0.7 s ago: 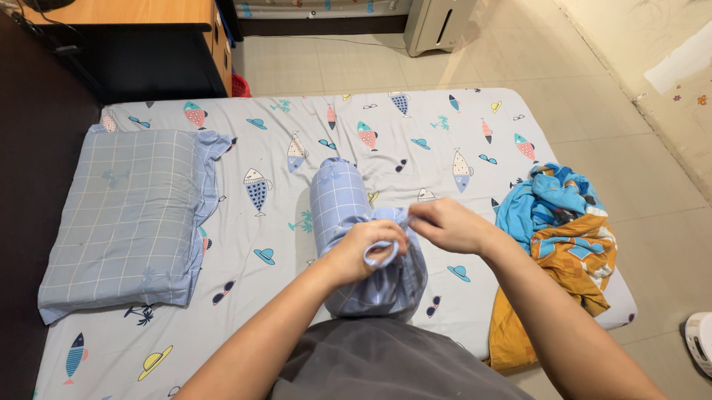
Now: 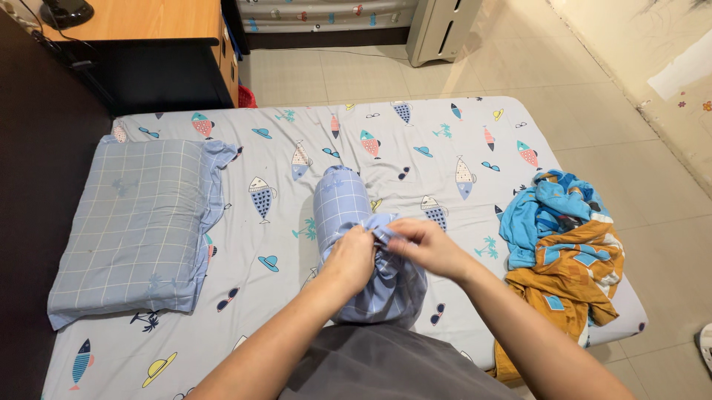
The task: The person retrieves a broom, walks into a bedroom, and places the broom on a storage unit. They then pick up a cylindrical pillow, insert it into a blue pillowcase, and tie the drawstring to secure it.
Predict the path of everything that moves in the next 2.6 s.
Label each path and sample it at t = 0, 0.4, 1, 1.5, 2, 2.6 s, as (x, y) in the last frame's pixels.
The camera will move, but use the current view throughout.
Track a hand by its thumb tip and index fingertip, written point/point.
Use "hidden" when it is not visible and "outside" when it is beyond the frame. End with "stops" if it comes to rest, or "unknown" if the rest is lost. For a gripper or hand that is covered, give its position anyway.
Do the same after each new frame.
left hand: (373, 243)/(371, 240) (375, 269)/(374, 231) (376, 274)/(379, 259) (377, 280)/(380, 245) (369, 256)/(379, 242) (374, 261)/(373, 248)
right hand: (392, 247)/(382, 234) (391, 266)/(371, 254) (390, 260)/(388, 245) (390, 277)/(391, 269) (391, 258)/(378, 231) (392, 263)/(390, 252)

